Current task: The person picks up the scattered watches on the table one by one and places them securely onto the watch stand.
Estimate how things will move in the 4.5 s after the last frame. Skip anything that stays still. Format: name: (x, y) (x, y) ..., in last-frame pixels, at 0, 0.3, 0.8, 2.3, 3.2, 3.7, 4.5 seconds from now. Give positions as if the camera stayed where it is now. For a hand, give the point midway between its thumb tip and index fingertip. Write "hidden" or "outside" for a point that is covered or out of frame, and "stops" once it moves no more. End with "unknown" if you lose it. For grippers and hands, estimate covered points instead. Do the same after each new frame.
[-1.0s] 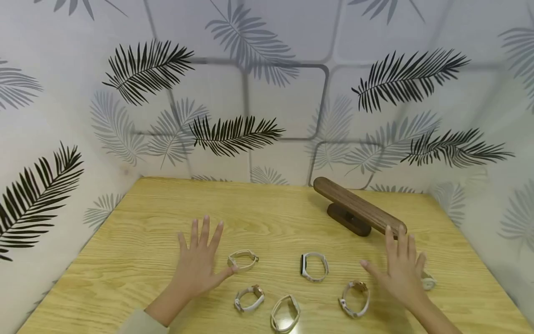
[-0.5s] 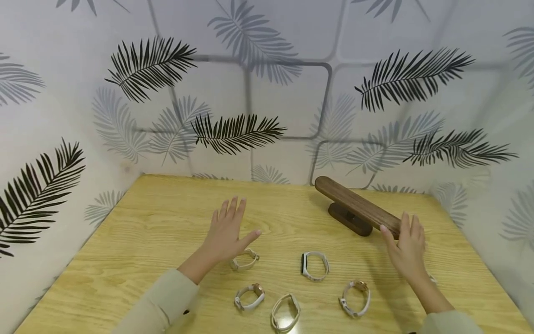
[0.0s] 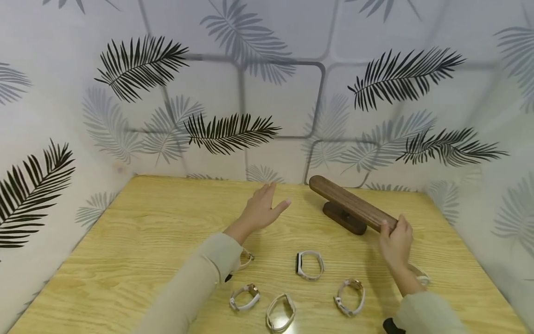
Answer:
wooden watch stand: (352, 205) (353, 205) (353, 207) (346, 211) (331, 213) (320, 214) (296, 218)
left hand: (283, 188) (294, 186) (305, 187) (300, 195) (286, 202) (276, 206) (250, 211)
right hand: (385, 213) (385, 216) (389, 214) (385, 211) (370, 209) (360, 209) (335, 210)

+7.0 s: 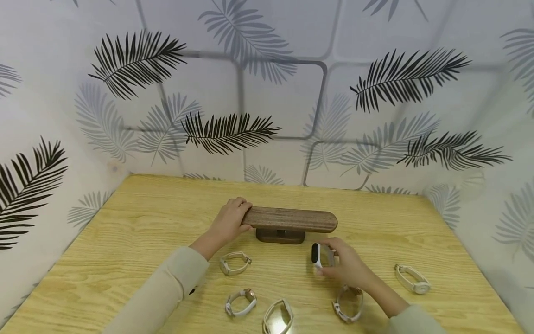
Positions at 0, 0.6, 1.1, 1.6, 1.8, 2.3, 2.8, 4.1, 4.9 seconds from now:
white fitness band with dark screen: (320, 257) (347, 246) (344, 229) (332, 221) (328, 221) (321, 220) (310, 220) (291, 219) (291, 219)
right hand: (314, 249) (338, 239) (338, 224) (326, 218) (322, 216) (316, 216) (305, 215) (288, 214) (335, 249)

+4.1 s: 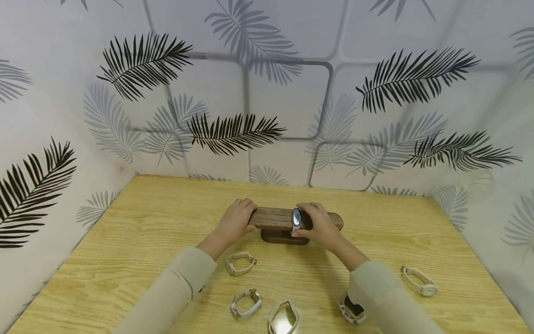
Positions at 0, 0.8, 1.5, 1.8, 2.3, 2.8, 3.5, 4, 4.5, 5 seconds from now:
white-strap watch with white dial: (352, 311) (352, 311) (354, 304) (354, 301) (350, 290) (350, 289) (335, 273) (310, 248) (304, 245) (306, 246)
left hand: (259, 215) (259, 215) (259, 215) (259, 215) (259, 215) (259, 215) (276, 224) (302, 236) stops
right hand: (293, 215) (341, 250) (353, 279) (351, 277) (338, 266) (343, 264) (333, 251) (316, 235) (310, 243) (303, 241)

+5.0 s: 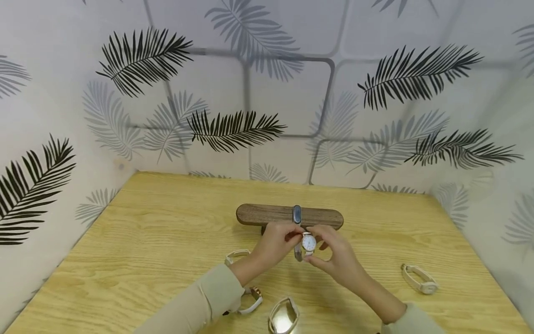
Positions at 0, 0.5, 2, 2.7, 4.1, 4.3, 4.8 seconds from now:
white-strap watch with white dial: (307, 244) (313, 248) (343, 220) (340, 219) (317, 218) (314, 218) (310, 218)
left hand: (303, 230) (294, 227) (265, 211) stops
right hand: (304, 238) (308, 242) (335, 216) (332, 216) (312, 215) (310, 214) (306, 214)

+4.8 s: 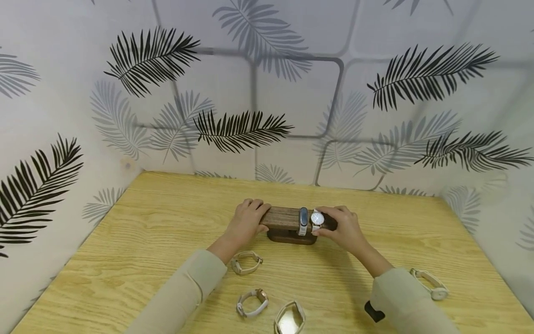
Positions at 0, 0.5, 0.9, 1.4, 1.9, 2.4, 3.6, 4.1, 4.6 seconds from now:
cream-strap watch with cream dial: (247, 263) (247, 263) (247, 263) (247, 263) (245, 260) (250, 254) (283, 249) (296, 255) (334, 253)
left hand: (271, 213) (271, 212) (266, 210) (245, 244) (246, 259) (257, 248) (277, 238) (277, 237) (266, 218)
right hand: (313, 216) (313, 217) (317, 219) (297, 234) (259, 251) (257, 249) (280, 244) (291, 250) (327, 247)

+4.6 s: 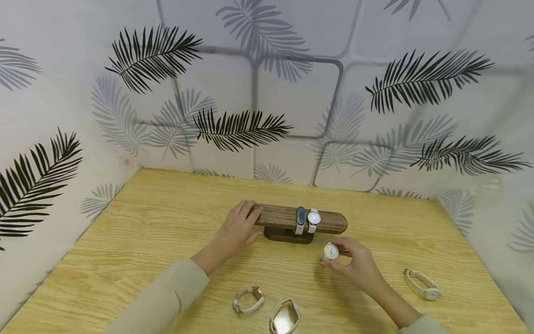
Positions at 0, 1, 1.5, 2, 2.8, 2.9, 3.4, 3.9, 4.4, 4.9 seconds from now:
cream-strap watch with cream dial: (330, 252) (355, 228) (347, 223) (343, 223) (334, 222) stops
left hand: (264, 216) (264, 211) (265, 211) (265, 211) (265, 210) (265, 211) (265, 210) (263, 227) (264, 284) (257, 289)
right hand: (324, 246) (346, 225) (340, 219) (336, 220) (328, 218) stops

